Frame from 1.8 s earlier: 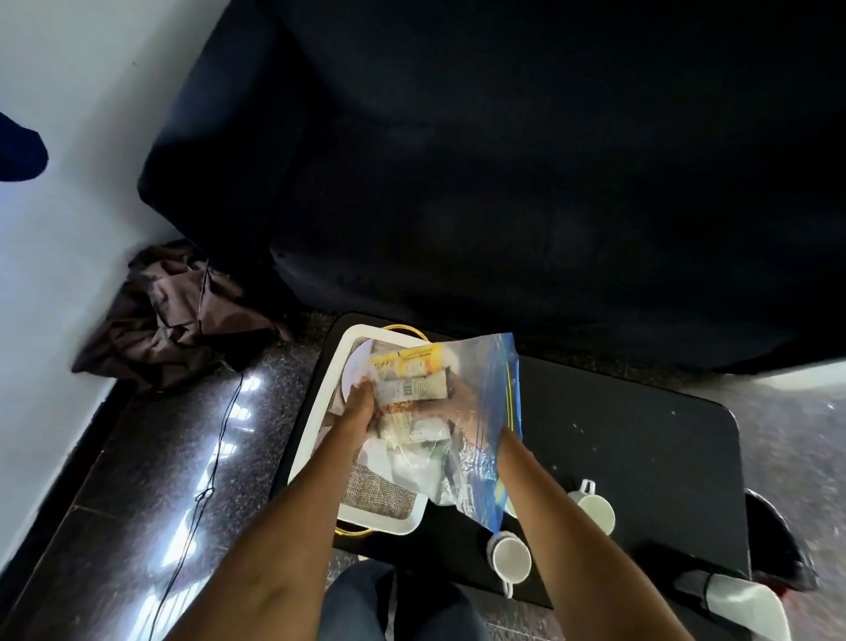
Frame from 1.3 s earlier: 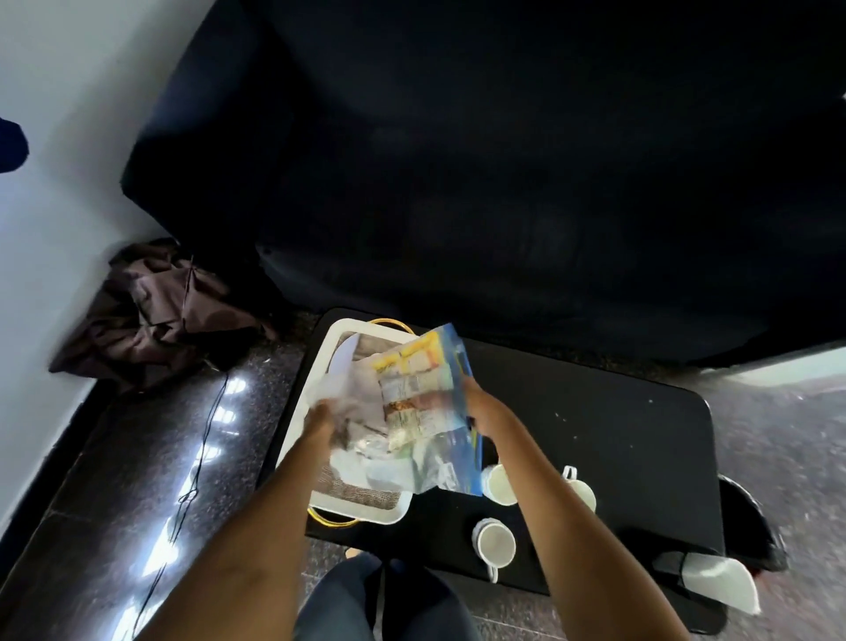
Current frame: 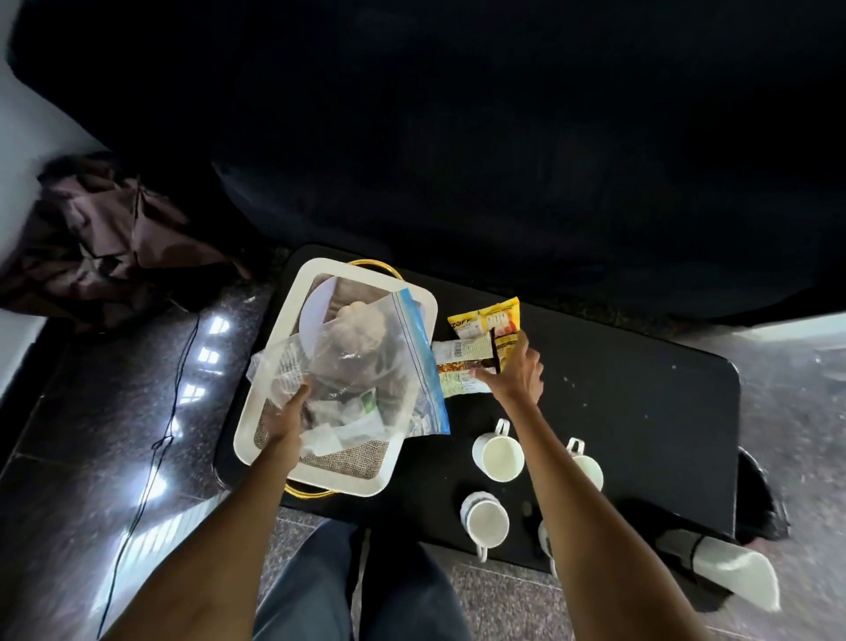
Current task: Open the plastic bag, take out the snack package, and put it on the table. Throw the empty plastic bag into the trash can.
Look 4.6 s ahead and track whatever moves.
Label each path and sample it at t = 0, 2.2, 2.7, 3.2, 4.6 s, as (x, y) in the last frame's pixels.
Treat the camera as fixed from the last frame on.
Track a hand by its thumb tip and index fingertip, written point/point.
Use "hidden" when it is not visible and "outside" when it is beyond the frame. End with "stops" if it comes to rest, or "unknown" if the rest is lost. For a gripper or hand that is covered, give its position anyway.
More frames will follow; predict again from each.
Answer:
clear zip bag with blue seal: (354, 377) (513, 506) (790, 582) outside (798, 532)
yellow snack packet: (489, 328) (507, 338) stops
left hand: (306, 382)/(291, 397) (524, 430)/(546, 453) (791, 532)/(750, 519) outside (789, 500)/(784, 497)

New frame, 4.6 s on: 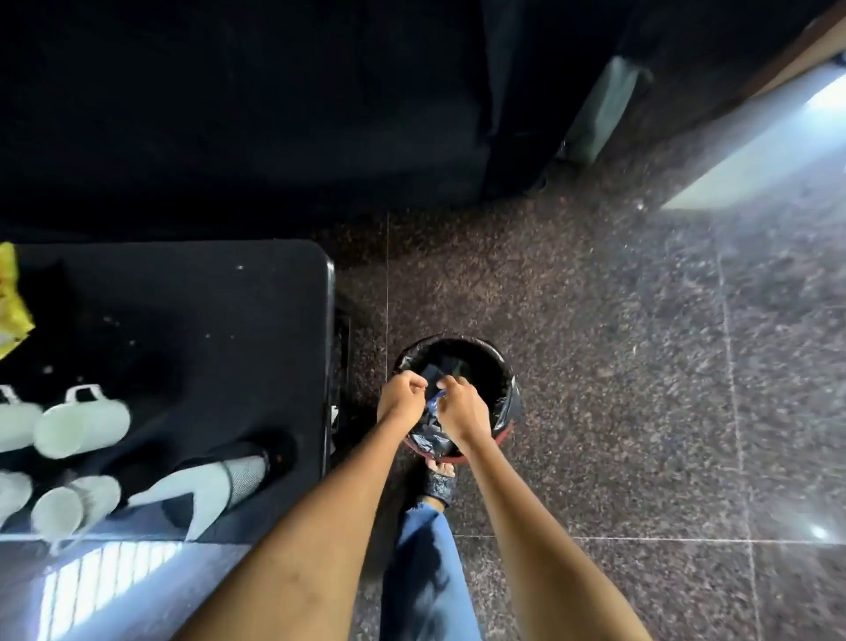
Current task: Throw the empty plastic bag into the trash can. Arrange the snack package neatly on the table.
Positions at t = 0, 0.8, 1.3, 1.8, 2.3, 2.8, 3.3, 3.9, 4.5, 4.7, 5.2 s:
left hand: (413, 389)/(424, 386) outside outside outside outside outside outside outside outside outside outside
right hand: (444, 395)/(441, 385) outside outside outside outside outside outside outside outside outside outside

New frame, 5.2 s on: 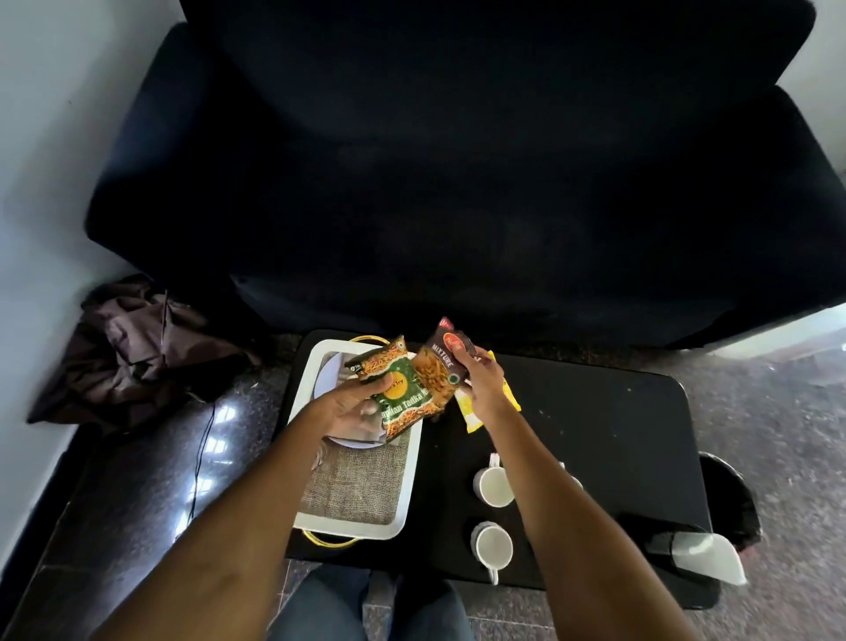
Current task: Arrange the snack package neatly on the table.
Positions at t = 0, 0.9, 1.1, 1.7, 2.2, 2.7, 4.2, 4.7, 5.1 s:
yellow snack packet: (478, 400) (478, 400) (482, 381) (494, 376) (498, 379) (452, 432) (415, 433) (422, 436) (475, 445)
green snack packet: (395, 387) (410, 409) (412, 409) (420, 394) (446, 376) (440, 405) (458, 394) stops
brown Mixture snack packet: (440, 365) (438, 416) (437, 417) (448, 400) (480, 383) (458, 423) (402, 415) (409, 419) (454, 425)
left hand: (396, 384)/(398, 386) (418, 395)/(418, 395) (420, 397)/(420, 397) (425, 379)/(427, 386) (454, 349)/(461, 370) (445, 379)/(444, 390) (409, 406)/(402, 402) (416, 410)/(408, 403) (472, 421)/(461, 424)
right hand: (451, 345)/(456, 351) (452, 379)/(462, 379) (455, 398)/(479, 369) (496, 384)/(494, 382) (485, 395)/(487, 396) (452, 381)/(457, 390) (473, 413)/(468, 374) (469, 410)/(458, 373) (470, 422)/(468, 422)

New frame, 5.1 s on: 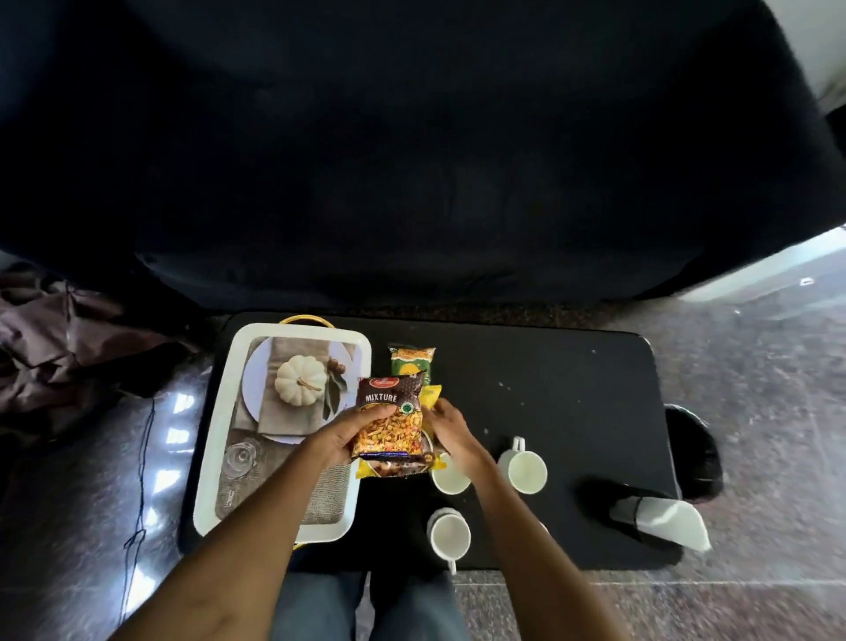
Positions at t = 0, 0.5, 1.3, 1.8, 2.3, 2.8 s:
yellow snack packet: (416, 436) (494, 392) (488, 382) (506, 374) stops
brown Mixture snack packet: (390, 418) (395, 410) (410, 393) (461, 389) (567, 390) (572, 385)
left hand: (404, 416)/(401, 413) (405, 402)/(395, 400) (419, 383)/(409, 380) (475, 382)/(461, 380) (505, 408)/(504, 362) (513, 398)/(504, 358)
right hand: (413, 409)/(412, 408) (505, 378)/(518, 368) (466, 403)/(467, 362) (472, 384)/(481, 372) (577, 396)/(599, 377) (547, 397)/(559, 359)

